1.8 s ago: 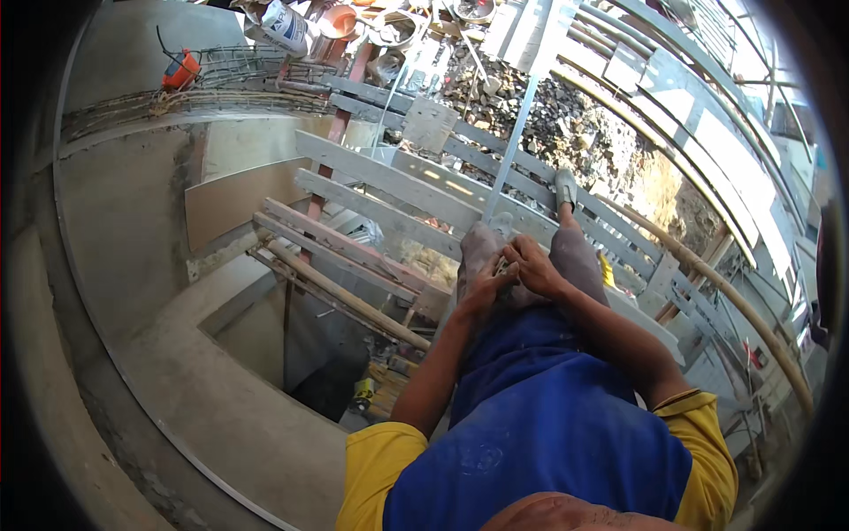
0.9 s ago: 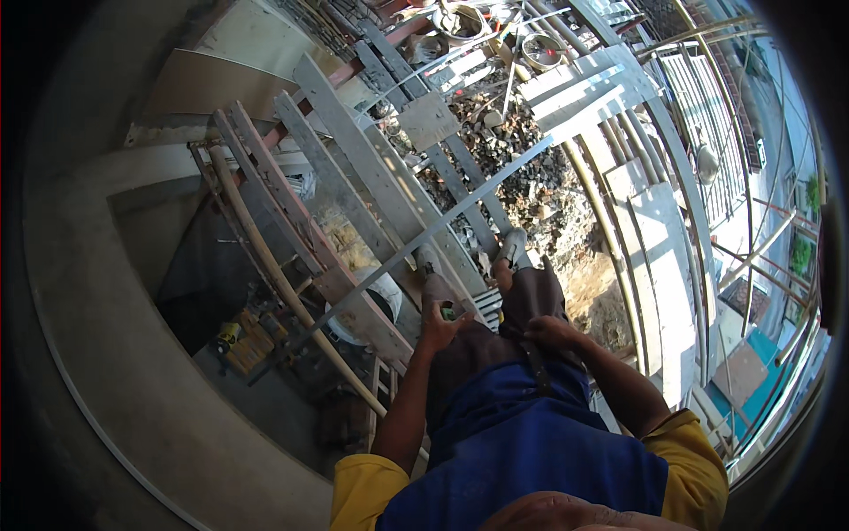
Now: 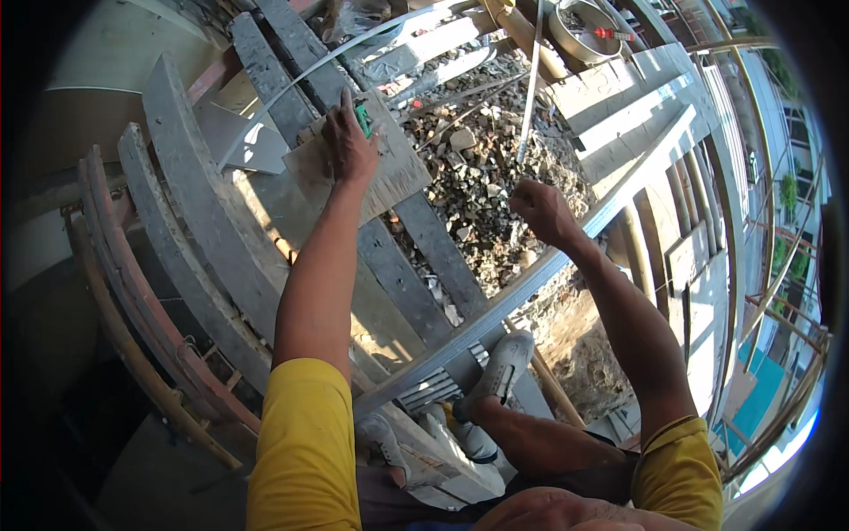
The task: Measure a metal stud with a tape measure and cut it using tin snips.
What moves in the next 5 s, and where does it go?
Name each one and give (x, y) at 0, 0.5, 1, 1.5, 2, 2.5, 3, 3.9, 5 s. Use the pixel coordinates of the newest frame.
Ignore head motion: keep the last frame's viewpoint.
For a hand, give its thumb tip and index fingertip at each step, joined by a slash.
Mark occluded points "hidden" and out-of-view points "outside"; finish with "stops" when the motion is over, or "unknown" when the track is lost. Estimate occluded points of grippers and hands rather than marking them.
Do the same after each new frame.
green tape measure: (361, 119) (354, 114) (359, 125) (359, 121) (358, 112) (385, 211) (377, 386) (441, 368) (291, 378)
red-handled tin snips: hidden hidden outside outside (549, 152) (514, 355) (424, 366) (403, 436) (659, 234)
left hand: (377, 125)/(344, 87) (374, 113)/(345, 87) (374, 126)/(349, 100) (373, 122)/(349, 99) (373, 111)/(351, 84) (406, 226)/(391, 189) (399, 389)/(398, 351) (450, 390)/(444, 360) (308, 380)/(314, 368)
right hand: (515, 200)/(522, 203) (508, 10)/(508, 10) outside outside (565, 157)/(575, 146) (540, 365)/(509, 350) (446, 437)/(439, 426) (411, 461)/(378, 393) (519, 340)/(521, 329)

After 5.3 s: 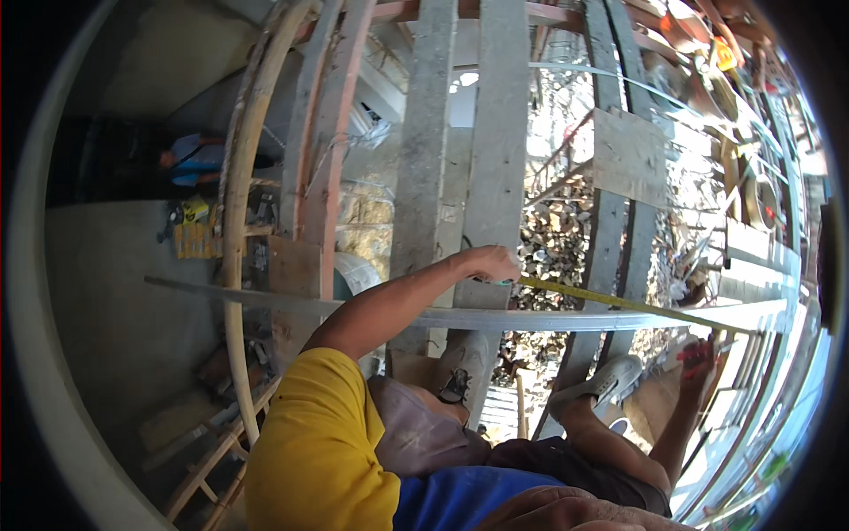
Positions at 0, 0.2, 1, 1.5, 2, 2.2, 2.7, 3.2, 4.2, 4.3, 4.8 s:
green tape measure: (496, 276) (525, 300) (558, 344) (535, 317) (578, 318) (584, 321) (596, 323) (594, 331) (521, 334) (509, 331) (491, 323)
red-handled tin snips: (695, 353) (654, 335) (635, 352) (722, 344) (625, 348) (624, 345) (617, 341) (609, 339) (675, 327) (666, 326) (598, 335)
left hand: (508, 283)/(503, 282) (539, 306)/(532, 304) (576, 360)/(560, 345) (553, 334)/(540, 326) (594, 335)/(581, 322) (601, 333)/(589, 320) (613, 336)/(597, 323) (608, 338)/(592, 332) (546, 332)/(532, 330) (533, 329)/(524, 331) (512, 321)/(504, 321)
right hand: (711, 336)/(704, 328) (667, 323)/(658, 322) (649, 331)/(648, 336) (736, 337)/(727, 343) (643, 331)/(631, 336) (637, 326)/(628, 332) (622, 326)/(617, 327) (613, 312)/(604, 318) (691, 316)/(685, 314) (680, 315)/(671, 314) (605, 322)/(598, 317)

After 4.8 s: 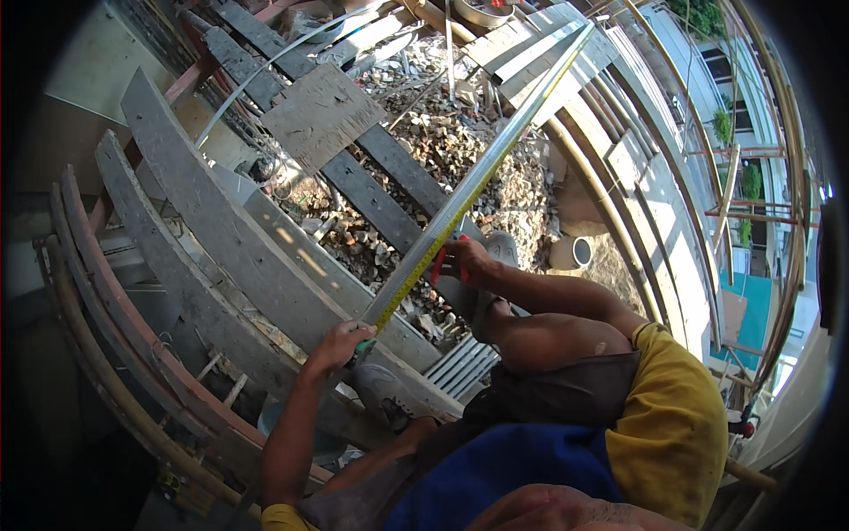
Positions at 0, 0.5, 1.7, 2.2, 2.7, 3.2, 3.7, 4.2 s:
green tape measure: (361, 348) (363, 342) (371, 333) (372, 332) (347, 368) (330, 384) stops
red-handled tin snips: (450, 255) (459, 235) (473, 228) (468, 233) (474, 223) (475, 224) (494, 247) (460, 316)
left hand: (370, 331)/(370, 334) (372, 326)/(373, 331) (376, 312)/(379, 316) (377, 315)/(377, 324) (354, 368)/(348, 340) (347, 393)/(341, 364) stops
right hand: (443, 241)/(435, 243) (451, 220)/(442, 224) (474, 203)/(471, 206) (456, 209)/(458, 212) (457, 208)/(467, 205) (458, 207)/(469, 203) (477, 247)/(481, 240) (454, 330)/(467, 329)

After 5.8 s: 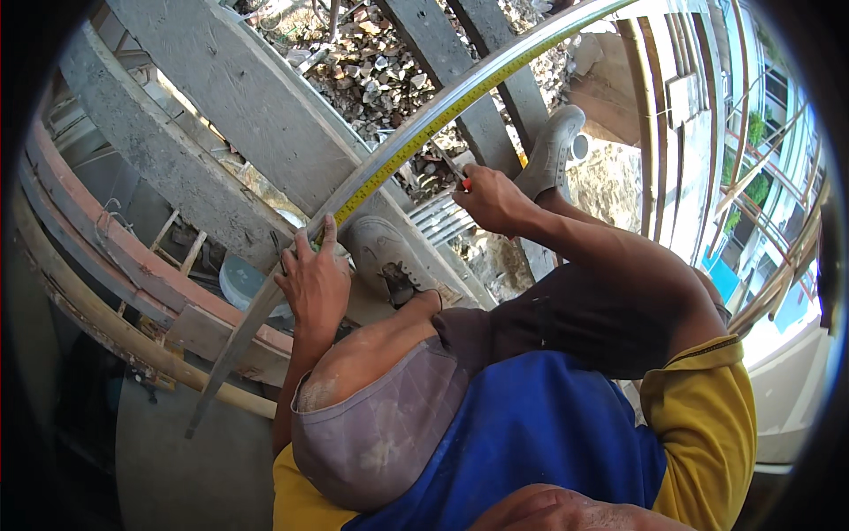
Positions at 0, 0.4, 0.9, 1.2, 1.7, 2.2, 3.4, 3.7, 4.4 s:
green tape measure: (313, 244) (315, 241) (318, 242) (308, 243) (307, 197) (290, 161) (189, 61) stops
red-handled tin snips: (460, 178) (461, 177) (469, 178) (481, 202) (478, 174) (489, 164) (478, 174) (471, 179) (459, 177)
left hand: (335, 260)/(326, 220) (335, 260)/(327, 219) (337, 259)/(327, 219) (324, 257)/(316, 217) (318, 199)/(287, 155) (301, 160)/(247, 128) (432, 160)/(385, 132) (428, 160)/(384, 146) (438, 153)/(384, 143)
right hand: (460, 192)/(470, 189) (457, 191)/(471, 188) (463, 199)/(478, 195) (477, 227)/(488, 216) (474, 194)/(486, 183) (480, 181)/(492, 173) (470, 192)/(490, 183) (468, 198)/(485, 194) (464, 190)/(476, 194)

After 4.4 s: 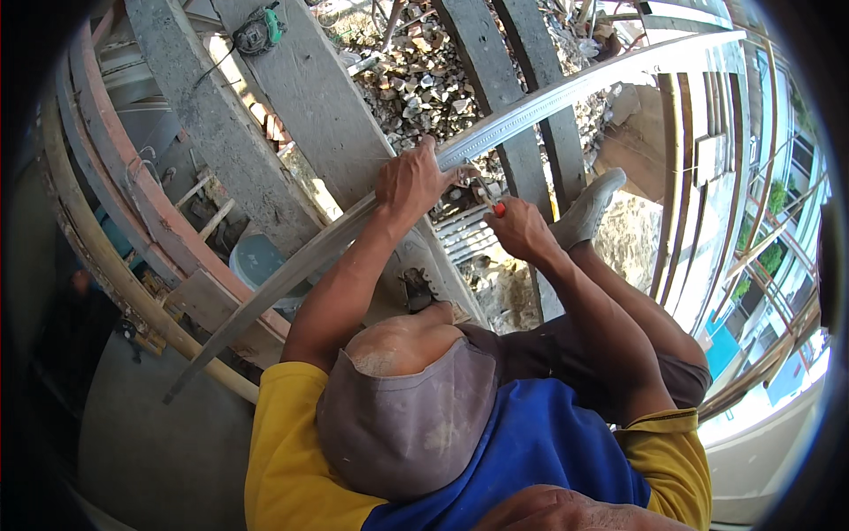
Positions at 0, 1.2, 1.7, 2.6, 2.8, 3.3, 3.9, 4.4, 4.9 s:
red-handled tin snips: (491, 200) (490, 206) (486, 194) (480, 189) (478, 188) (472, 191) (474, 185) (475, 192) (479, 186)
long silver metal stud: (475, 139) (475, 148) (474, 138) (464, 129) (464, 130) (460, 132) (462, 129) (450, 127) (447, 124)
left hand: (477, 173)/(427, 154) (432, 173)/(428, 157) (431, 173)/(429, 157) (432, 170)/(416, 152) (433, 170)/(418, 155) (424, 163)/(416, 146) (423, 165)/(417, 147) (427, 159)/(410, 132) (427, 160)/(410, 131)
right hand: (494, 213)/(504, 219) (484, 220)/(498, 227) (485, 200)/(494, 201) (471, 207)/(491, 214) (470, 207)/(490, 216) (470, 201)/(484, 208) (480, 190)/(486, 193) (483, 209)/(495, 203) (479, 202)/(490, 200)

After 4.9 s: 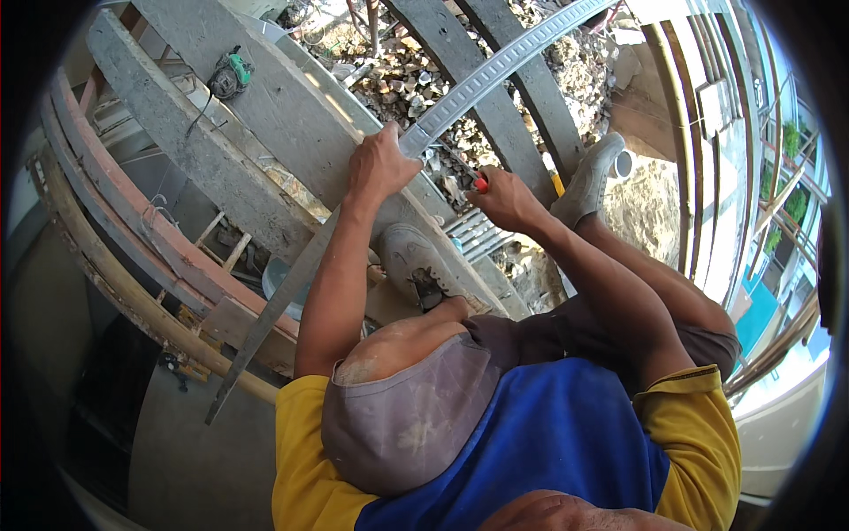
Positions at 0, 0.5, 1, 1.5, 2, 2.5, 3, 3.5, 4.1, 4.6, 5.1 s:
red-handled tin snips: (471, 177) (472, 175) (479, 185) (472, 160) (472, 183) (474, 179) (494, 177) (508, 175) (489, 183) stops
long silver metal stud: (438, 119) (440, 122) (451, 130) (445, 115) (447, 123) (449, 126) (454, 133) (463, 133) (455, 129) stops
left hand: (414, 161)/(394, 136) (414, 161)/(404, 137) (416, 162)/(408, 148) (413, 167)/(411, 158) (412, 163)/(404, 145) (418, 166)/(407, 144) (427, 163)/(420, 137) (435, 158)/(428, 138) (433, 174)/(416, 153) (432, 172)/(413, 152) (426, 176)/(422, 165)
right hand: (473, 194)/(485, 189) (470, 190)/(489, 195) (473, 198)/(493, 195) (480, 166)/(481, 162) (473, 196)/(487, 199) (476, 192)/(493, 192) (481, 190)/(506, 195) (506, 193)/(518, 190) (492, 195)/(503, 191) (491, 200)/(508, 199) (489, 187)/(500, 190)

